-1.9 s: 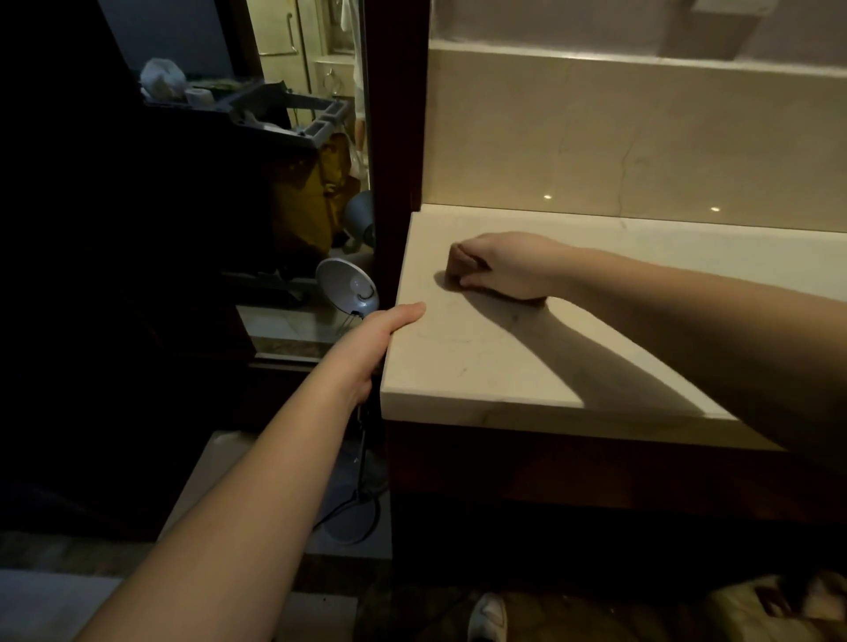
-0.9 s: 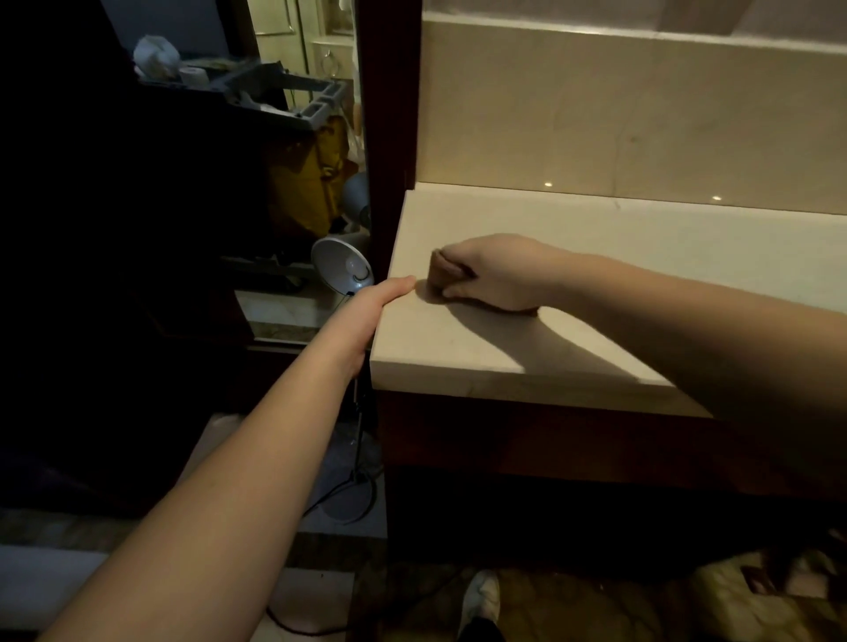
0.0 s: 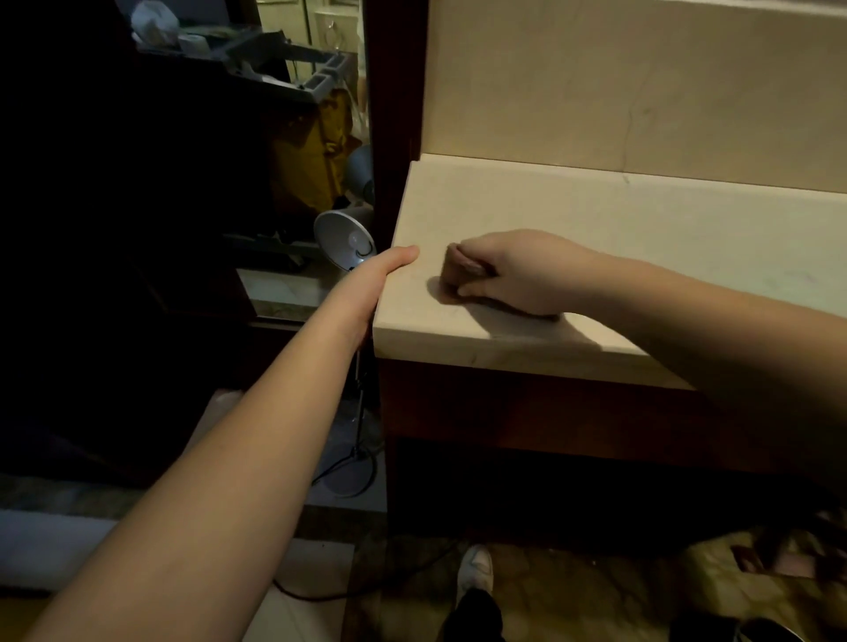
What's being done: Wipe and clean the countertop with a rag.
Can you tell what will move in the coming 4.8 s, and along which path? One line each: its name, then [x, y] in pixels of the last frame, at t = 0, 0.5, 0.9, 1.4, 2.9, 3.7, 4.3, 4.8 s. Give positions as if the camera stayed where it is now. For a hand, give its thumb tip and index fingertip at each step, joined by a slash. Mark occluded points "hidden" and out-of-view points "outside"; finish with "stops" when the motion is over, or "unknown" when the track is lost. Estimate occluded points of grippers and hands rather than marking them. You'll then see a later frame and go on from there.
brown rag: [458, 269] [486, 236] [494, 251] [498, 214] [501, 154] [523, 155] [515, 206] [514, 228]
left hand: [420, 253]/[429, 266] [421, 251]/[416, 267] [419, 246]/[378, 213] [454, 249]/[425, 236] [449, 230]/[414, 254] [448, 231]/[414, 253] [447, 229]/[417, 248] [438, 225]/[417, 245]
right hand: [455, 290]/[454, 278] [483, 251]/[489, 244] [497, 268]/[510, 262] [501, 231]/[525, 220] [500, 156]/[503, 161] [516, 164]/[531, 159] [520, 219]/[542, 207] [520, 242]/[540, 226]

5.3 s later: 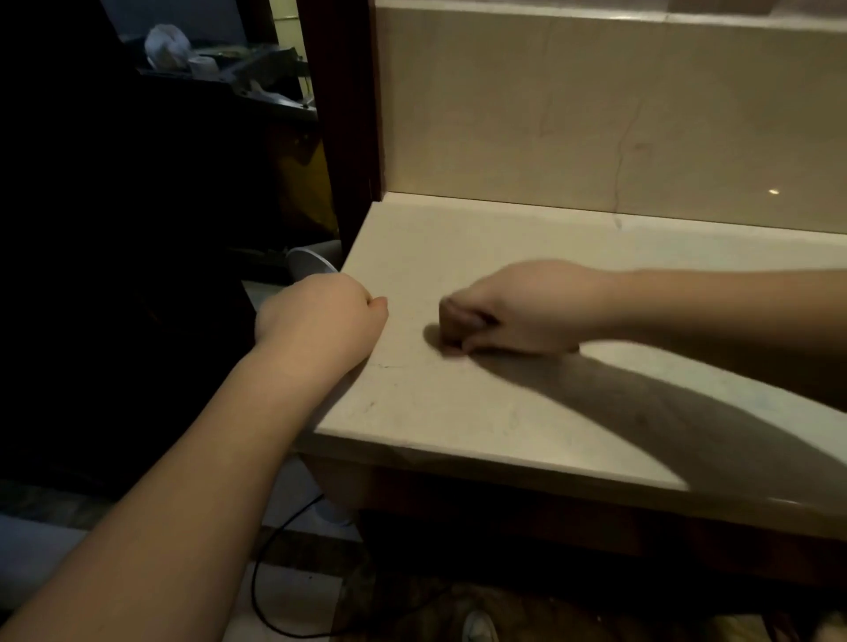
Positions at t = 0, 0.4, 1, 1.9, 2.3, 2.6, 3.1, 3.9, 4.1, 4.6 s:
brown rag: [458, 324] [456, 382] [441, 358] [513, 437] [478, 380] [473, 307] [476, 258] [491, 215] [510, 213] [551, 202]
left hand: [374, 286]/[355, 309] [361, 290]/[353, 304] [355, 308]/[355, 316] [362, 302]/[352, 322] [367, 296]/[353, 321] [374, 295]/[357, 317] [408, 307]/[356, 326] [389, 301]/[361, 302] [390, 300]/[362, 297] [386, 297]/[366, 293]
right hand: [464, 343]/[489, 325] [460, 404]/[480, 390] [440, 381]/[444, 361] [507, 461]/[508, 433] [469, 401]/[471, 386] [469, 328]/[478, 316] [475, 276]/[486, 270] [486, 229]/[498, 226] [504, 226]/[519, 222] [541, 205]/[556, 212]

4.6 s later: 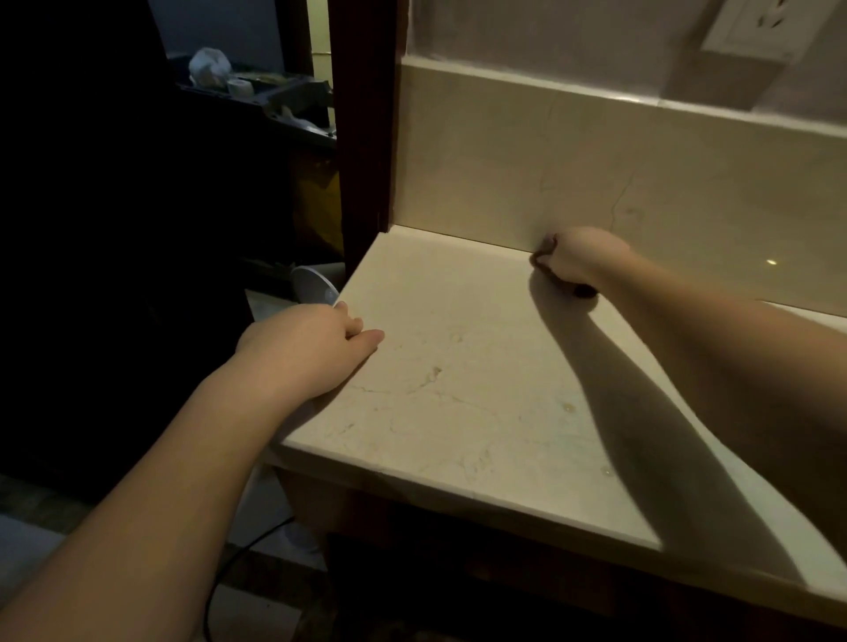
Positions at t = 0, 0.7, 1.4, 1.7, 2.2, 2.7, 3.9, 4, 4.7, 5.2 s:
brown rag: [547, 252] [542, 247] [505, 280] [510, 255] [505, 276] [509, 314] [495, 414] [532, 465] [541, 467] [545, 303]
left hand: [378, 324]/[360, 318] [383, 322]/[359, 332] [438, 354]/[414, 311] [424, 344]/[412, 311] [421, 341]/[413, 319] [409, 344]/[402, 346] [391, 350]/[396, 344] stops
right hand: [536, 254]/[550, 261] [548, 262]/[552, 267] [512, 286]/[524, 290] [511, 259]/[533, 267] [508, 283]/[524, 283] [514, 322]/[527, 324] [496, 419]/[503, 410] [531, 473]/[523, 455] [534, 475]/[527, 455] [550, 313]/[561, 311]

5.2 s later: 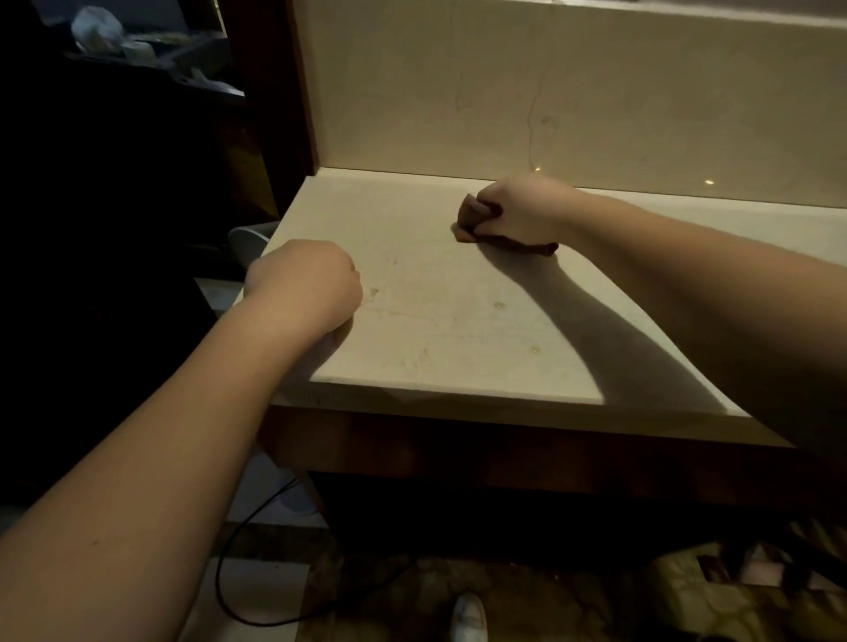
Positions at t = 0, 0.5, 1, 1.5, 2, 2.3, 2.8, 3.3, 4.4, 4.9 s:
brown rag: [474, 218] [490, 239] [494, 294] [511, 358] [553, 373] [482, 350] [545, 267] [527, 287] [512, 175] [573, 183]
left hand: [336, 279]/[335, 275] [333, 276]/[335, 279] [332, 276]/[332, 282] [330, 287]/[336, 281] [328, 298]/[335, 287] [325, 305]/[332, 292] [419, 295]/[393, 301] [521, 333]/[481, 320] [512, 327]/[484, 303] [508, 322]/[484, 303]
right hand: [479, 227]/[490, 224] [494, 250]/[507, 246] [494, 308]/[505, 306] [515, 371]/[518, 369] [547, 390]/[543, 387] [487, 361]/[489, 349] [543, 274]/[549, 270] [527, 291]/[530, 288] [516, 177]/[515, 180] [574, 183]/[579, 189]

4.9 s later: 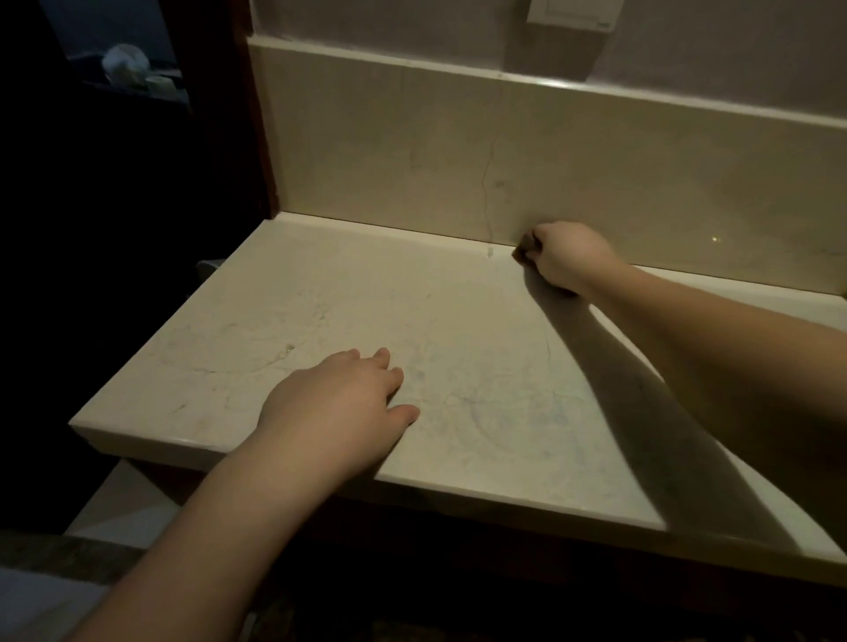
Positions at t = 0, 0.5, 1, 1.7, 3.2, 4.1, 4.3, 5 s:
brown rag: [527, 246] [543, 250] [506, 291] [516, 374] [460, 429] [521, 455] [502, 371] [568, 454]
left hand: [417, 395]/[405, 369] [415, 391]/[401, 376] [411, 387]/[401, 377] [409, 389]/[397, 382] [407, 389]/[388, 380] [421, 393]/[387, 392] [426, 392]/[393, 388] [510, 439]/[490, 414]
right hand: [527, 247]/[532, 253] [545, 252]/[551, 259] [510, 301]/[525, 300] [517, 390]/[517, 380] [458, 438]/[464, 436] [520, 467]/[531, 460] [497, 387]/[505, 376] [557, 476]/[577, 467]

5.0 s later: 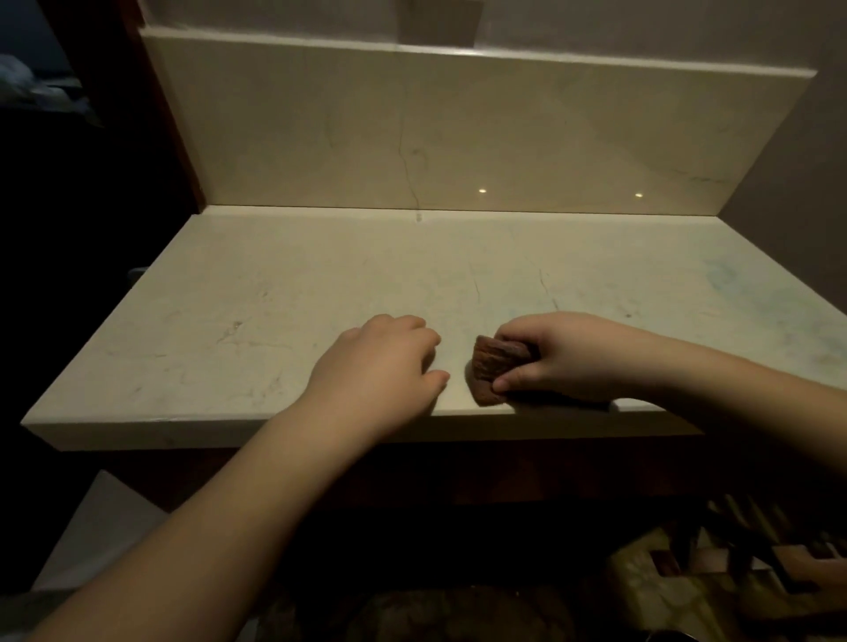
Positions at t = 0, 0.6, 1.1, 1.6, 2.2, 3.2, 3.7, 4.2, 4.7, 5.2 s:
brown rag: [496, 365] [477, 325] [470, 288] [445, 210] [434, 205] [499, 207] [477, 237] [475, 223] [473, 240] [486, 278]
left hand: [447, 364]/[431, 350] [441, 354]/[425, 361] [446, 344]/[424, 360] [452, 334]/[420, 362] [462, 332]/[420, 367] [458, 319]/[415, 345] [460, 323]/[418, 349] [456, 319]/[418, 340] [454, 324]/[413, 343] [448, 331]/[415, 352]
right hand: [490, 386]/[504, 373] [469, 344]/[478, 331] [462, 303]/[470, 296] [438, 218]/[447, 210] [433, 208]/[442, 205] [496, 210]/[504, 213] [474, 247]/[487, 246] [468, 234]/[472, 228] [469, 253]/[479, 246] [482, 292]/[485, 287]

